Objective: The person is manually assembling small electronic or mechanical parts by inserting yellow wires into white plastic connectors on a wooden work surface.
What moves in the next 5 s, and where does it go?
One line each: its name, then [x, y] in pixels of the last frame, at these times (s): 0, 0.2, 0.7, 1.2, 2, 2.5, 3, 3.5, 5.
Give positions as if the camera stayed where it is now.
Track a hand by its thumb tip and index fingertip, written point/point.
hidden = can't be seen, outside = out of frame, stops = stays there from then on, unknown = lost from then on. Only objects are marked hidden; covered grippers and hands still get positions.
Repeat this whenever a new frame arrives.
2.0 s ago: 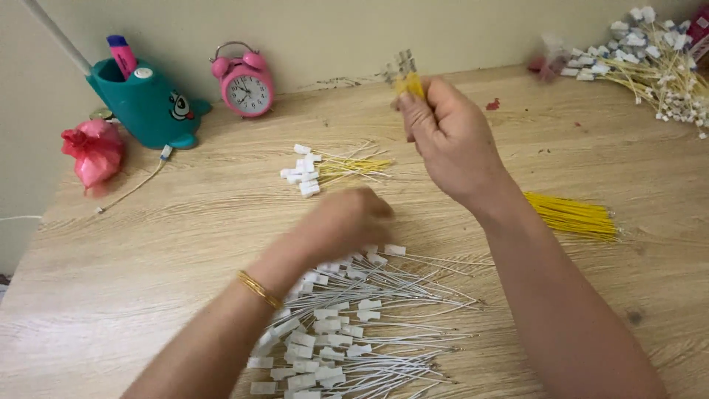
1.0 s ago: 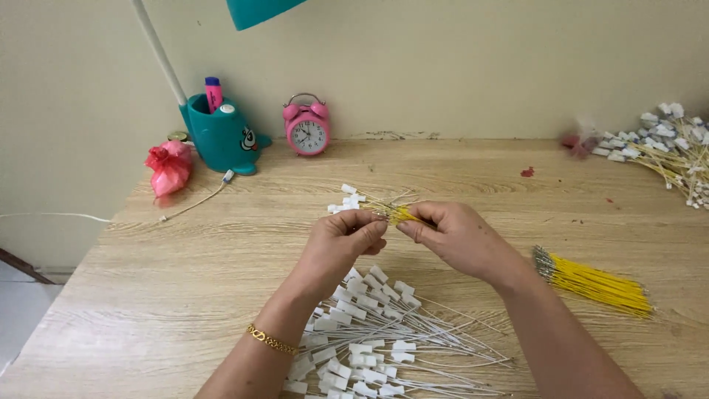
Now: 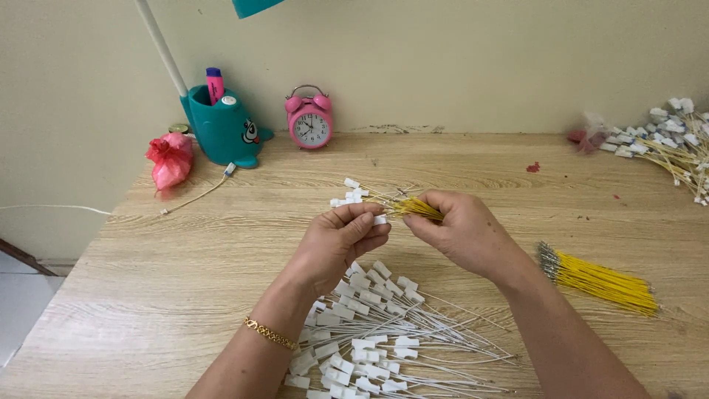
small bunch of yellow wires: [415, 206] [416, 205] [419, 205] [416, 209] [417, 198] [464, 158] [441, 183] [415, 210] [412, 207]
white connector with wire: [408, 284] [408, 284] [408, 284] [408, 284] [408, 284] [408, 284] [422, 269] [377, 222] [372, 219]
left hand: [372, 215]/[381, 209] [369, 214]/[378, 209] [369, 213]/[377, 207] [371, 216]/[378, 210] [384, 204]/[385, 199] [393, 262]/[403, 250] [414, 282]/[414, 268] [378, 229]/[371, 220] [362, 208]/[372, 207]
right hand: [407, 225]/[407, 224] [410, 225]/[410, 226] [410, 225]/[412, 227] [407, 226]/[411, 229] [416, 213]/[412, 219] [450, 165]/[450, 164] [433, 194]/[426, 197] [404, 227]/[402, 227] [403, 227]/[402, 223]

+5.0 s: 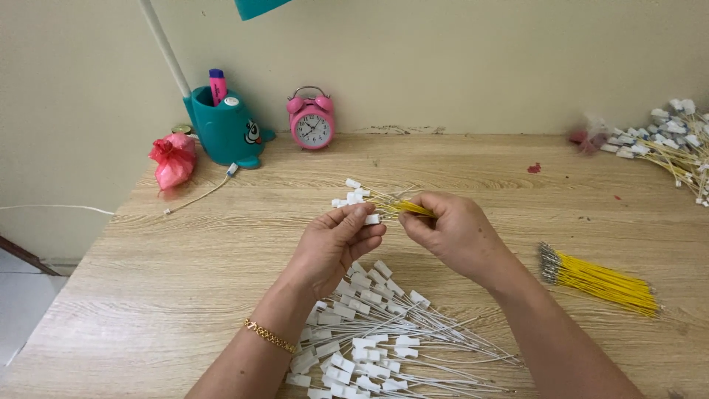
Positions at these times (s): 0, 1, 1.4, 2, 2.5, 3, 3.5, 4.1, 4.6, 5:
small bunch of yellow wires: [412, 207] [412, 210] [411, 210] [406, 215] [401, 218] [488, 153] [464, 153] [418, 206] [410, 211] [409, 214]
white connector with wire: [372, 219] [369, 221] [369, 221] [373, 223] [379, 225] [376, 199] hidden hidden hidden hidden
white connector with wire: [420, 299] [420, 299] [420, 299] [420, 299] [420, 299] [420, 299] [430, 303] [408, 260] [389, 223] [386, 225]
left hand: [362, 208]/[373, 207] [360, 207]/[368, 212] [357, 206]/[367, 211] [363, 209]/[370, 216] [372, 214]/[372, 222] [375, 189]/[372, 197] [426, 298]/[415, 296] [381, 224]/[387, 217] [382, 219]/[381, 218] [380, 218]/[383, 219]
right hand: [404, 227]/[402, 223] [400, 226]/[401, 222] [399, 227]/[401, 221] [395, 229]/[398, 223] [390, 231]/[404, 231] [472, 159]/[459, 158] [456, 165]/[451, 175] [412, 212]/[415, 227] [406, 224]/[402, 228] [396, 225]/[392, 222]

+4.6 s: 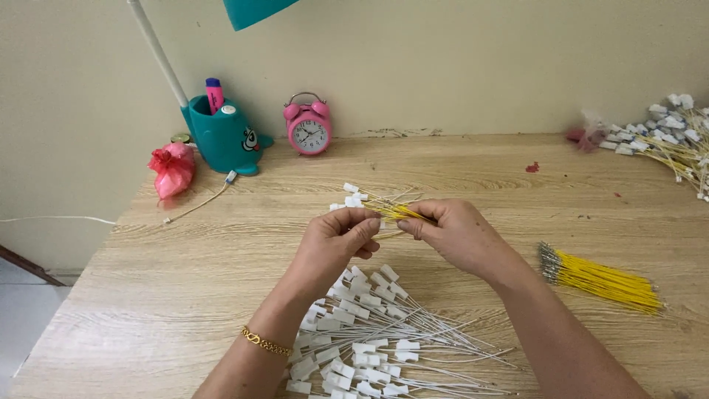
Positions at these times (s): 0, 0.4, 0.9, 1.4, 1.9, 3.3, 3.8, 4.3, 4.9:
small bunch of yellow wires: [408, 213] [406, 216] [417, 206] [416, 206] [412, 211] [470, 150] [424, 176] [424, 180] [404, 205]
white connector with wire: [387, 225] [384, 227] [371, 223] [370, 220] [371, 221] [341, 206] hidden hidden hidden
white connector with wire: [389, 273] [389, 273] [389, 273] [389, 273] [389, 273] [389, 273] [389, 273] [389, 273] [387, 250]
left hand: [379, 222]/[379, 220] [378, 221]/[381, 221] [365, 219]/[374, 215] [361, 217]/[372, 212] [361, 217]/[372, 213] [354, 210]/[352, 195] [388, 275]/[398, 257] [384, 258]/[391, 247] [384, 232]/[383, 221]
right hand: [403, 226]/[400, 230] [393, 227]/[390, 224] [404, 222]/[402, 222] [406, 221]/[403, 220] [398, 225]/[394, 222] [463, 159]/[451, 164] [429, 186]/[424, 191] [423, 190]/[417, 186] [410, 208]/[409, 221]

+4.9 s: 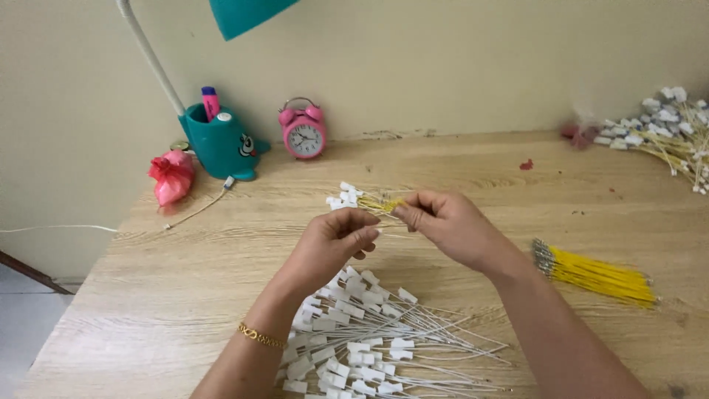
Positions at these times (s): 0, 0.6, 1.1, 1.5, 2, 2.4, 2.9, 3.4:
small bunch of yellow wires: [394, 205] [398, 214] [399, 214] [411, 209] [412, 209] [408, 207] [404, 212] [398, 215]
white connector with wire: [383, 251] [379, 227] [371, 223] [366, 219] [366, 219] [364, 219] [370, 222] [373, 227]
left hand: [376, 233]/[376, 222] [375, 224]/[377, 219] [375, 224]/[376, 217] [363, 219]/[368, 206] [361, 219]/[367, 206] [357, 217]/[365, 206] [364, 219]/[369, 211] [370, 223]/[373, 217]
right hand: [401, 208]/[400, 221] [388, 226]/[387, 225] [385, 230]/[387, 227] [395, 229]/[396, 225] [396, 223]/[397, 221] [395, 223]/[398, 220] [392, 231]/[391, 224] [386, 231]/[387, 228]

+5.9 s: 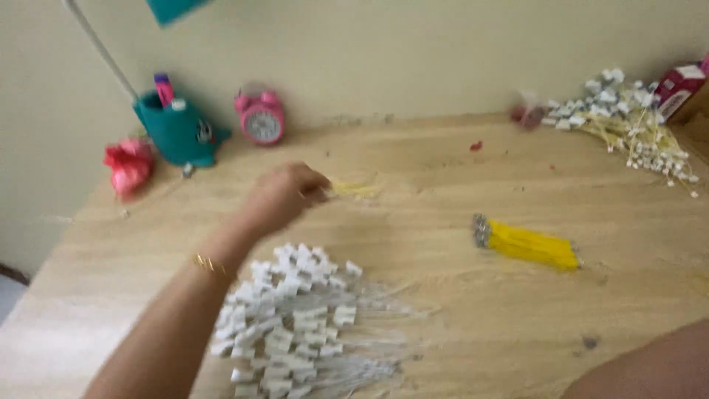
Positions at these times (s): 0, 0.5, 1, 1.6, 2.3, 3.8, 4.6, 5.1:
small bunch of yellow wires: hidden [382, 196] [366, 208] [350, 190] [344, 186] [362, 148] [334, 190] [324, 205]
white connector with wire: [353, 268] [347, 262] [341, 257] [317, 199] [312, 195] [312, 203] hidden hidden
white connector with wire: hidden hidden hidden [315, 256] [315, 256] [315, 256] [312, 231] [304, 215]
left hand: [321, 199]/[326, 186] [356, 276]/[358, 275] [345, 266]/[350, 258] [306, 198]/[312, 186] [298, 184]/[313, 185] [310, 196]/[310, 190] [313, 234]/[324, 226] [310, 206]/[315, 205]

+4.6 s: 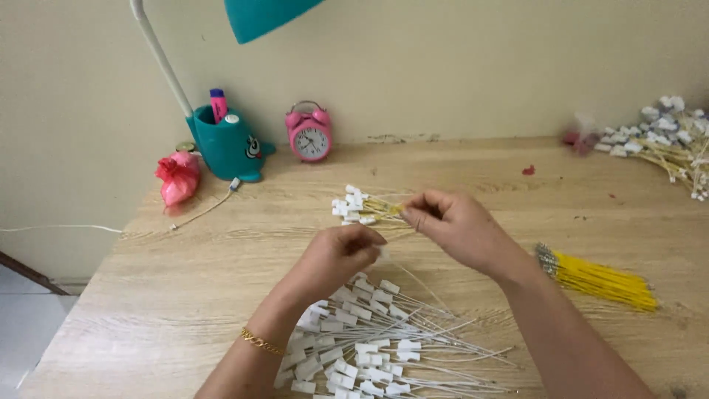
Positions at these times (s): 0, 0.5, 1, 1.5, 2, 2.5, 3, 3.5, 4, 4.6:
small bunch of yellow wires: [403, 211] [391, 226] [411, 216] [412, 218] [408, 222] [403, 226] [397, 216] [430, 176] [407, 203] [399, 214]
white connector with wire: [381, 253] [376, 236] [370, 230] [366, 227] [369, 230] [375, 235] [374, 230] [355, 232] [348, 236] [348, 236]
left hand: [376, 254]/[385, 246] [376, 226]/[378, 225] [364, 225]/[369, 218] [361, 228]/[364, 214] [365, 232]/[365, 217] [372, 238]/[373, 223] [371, 230]/[371, 213] [362, 245]/[362, 230] [396, 289]/[394, 279] [395, 294]/[392, 279]
right hand: [405, 219]/[399, 217] [397, 233]/[389, 236] [398, 231]/[393, 229] [402, 232]/[399, 234] [397, 234]/[396, 235] [393, 239]/[395, 238] [398, 234]/[398, 238] [428, 182]/[422, 187] [413, 207]/[400, 208] [404, 221]/[394, 223]

